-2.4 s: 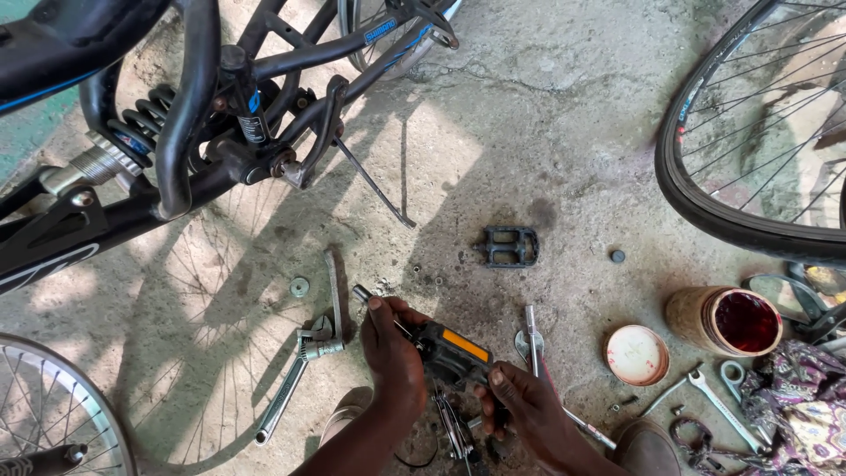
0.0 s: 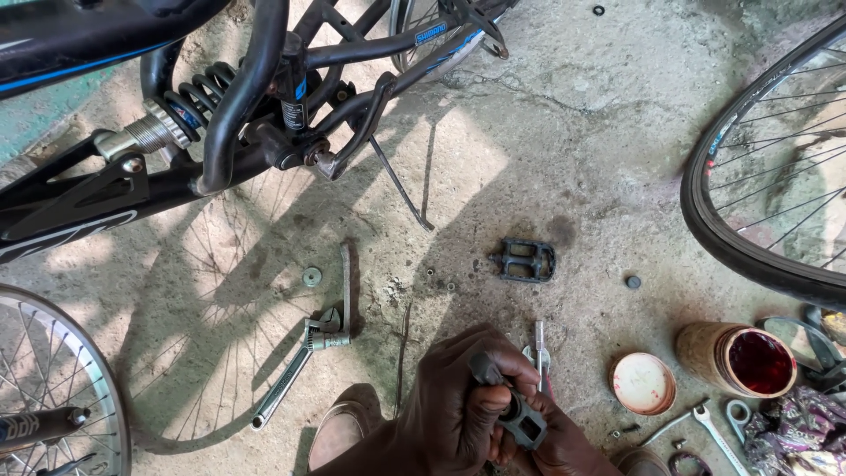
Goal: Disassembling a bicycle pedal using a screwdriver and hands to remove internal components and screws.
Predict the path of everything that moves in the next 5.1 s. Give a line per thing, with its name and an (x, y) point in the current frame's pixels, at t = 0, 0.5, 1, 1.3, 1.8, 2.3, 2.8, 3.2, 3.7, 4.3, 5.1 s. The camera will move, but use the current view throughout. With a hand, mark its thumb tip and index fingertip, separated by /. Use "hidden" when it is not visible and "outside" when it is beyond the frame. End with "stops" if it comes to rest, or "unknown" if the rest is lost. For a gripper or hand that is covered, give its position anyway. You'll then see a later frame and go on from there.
black pedal with orange reflector: (521, 420) (518, 419) (520, 429) (519, 427) (509, 423) (475, 367) (470, 356) (467, 352) (453, 344) (463, 337) (479, 345)
metal screwdriver tool: (486, 370) (486, 390) (492, 388) (487, 386) (480, 375) (407, 300) (398, 300) (395, 295) (384, 300) (399, 286) (414, 297)
left hand: (502, 391)/(529, 385) (502, 407)/(527, 390) (510, 405)/(515, 404) (506, 402)/(511, 405) (503, 389)/(493, 401) (399, 295)/(432, 325) (388, 293)/(420, 321) (383, 288)/(418, 318) (370, 287)/(404, 308) (395, 283)/(427, 305) (409, 293)/(443, 315)

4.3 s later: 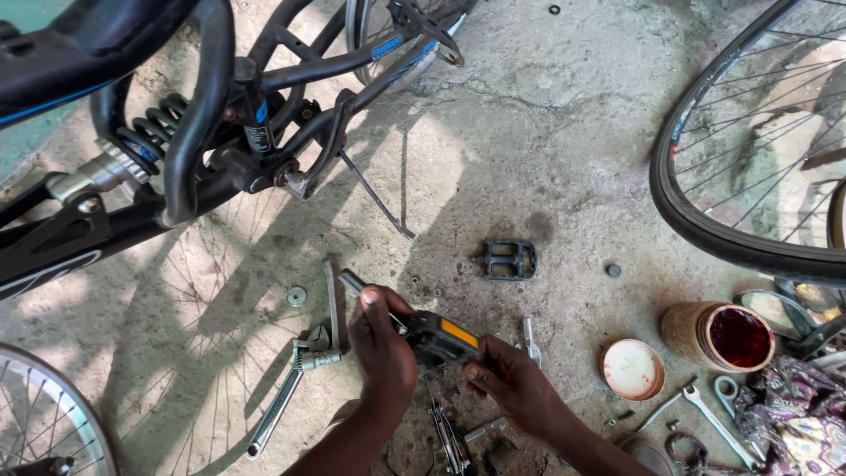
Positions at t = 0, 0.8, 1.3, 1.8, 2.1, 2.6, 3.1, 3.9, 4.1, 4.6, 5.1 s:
black pedal with orange reflector: (443, 342) (458, 348) (442, 336) (423, 329) (423, 329) (405, 332) (397, 344) (401, 350) (399, 356) (389, 347) (392, 344)
metal screwdriver tool: (373, 299) (386, 308) (374, 301) (367, 294) (367, 293) (344, 300) (335, 312) (337, 320) (335, 323) (324, 316) (325, 317)
plain black pedal body: (508, 259) (508, 259) (508, 259) (508, 259) (508, 259) (497, 254) (535, 226) (552, 229) stops
left hand: (368, 296)/(403, 315) (381, 305)/(417, 323) (366, 295)/(404, 312) (358, 284)/(387, 302) (357, 284)/(387, 303) (333, 290)/(369, 308) (324, 300)/(361, 318) (323, 309)/(362, 323) (322, 312)/(359, 326) (312, 308)/(348, 320) (313, 308)/(344, 319)
right hand: (466, 372)/(469, 371) (477, 373)/(466, 359) (466, 368)/(470, 369) (463, 343)/(463, 328) (474, 342)/(463, 332) (510, 288)/(494, 226) (523, 252)/(535, 207) (488, 189)/(482, 184) (486, 182)/(485, 187) (490, 286)/(491, 282) (491, 340)/(486, 309)

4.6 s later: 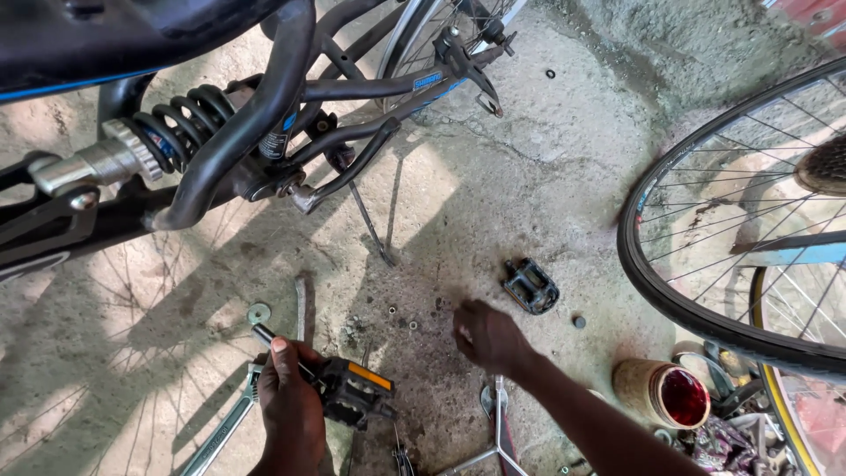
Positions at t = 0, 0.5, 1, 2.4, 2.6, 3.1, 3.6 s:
black pedal with orange reflector: (357, 394) (361, 391) (368, 392) (409, 366) stops
metal screwdriver tool: (286, 354) (288, 357) (297, 361) (352, 335) stops
left hand: (273, 344)/(313, 361) (276, 346)/(310, 360) (284, 347)/(318, 360) (340, 324)/(369, 338) stops
right hand: (461, 332)/(462, 327) (459, 389)/(456, 356) (455, 407)/(438, 408) (448, 379)/(434, 400) (440, 391)/(439, 395) stops

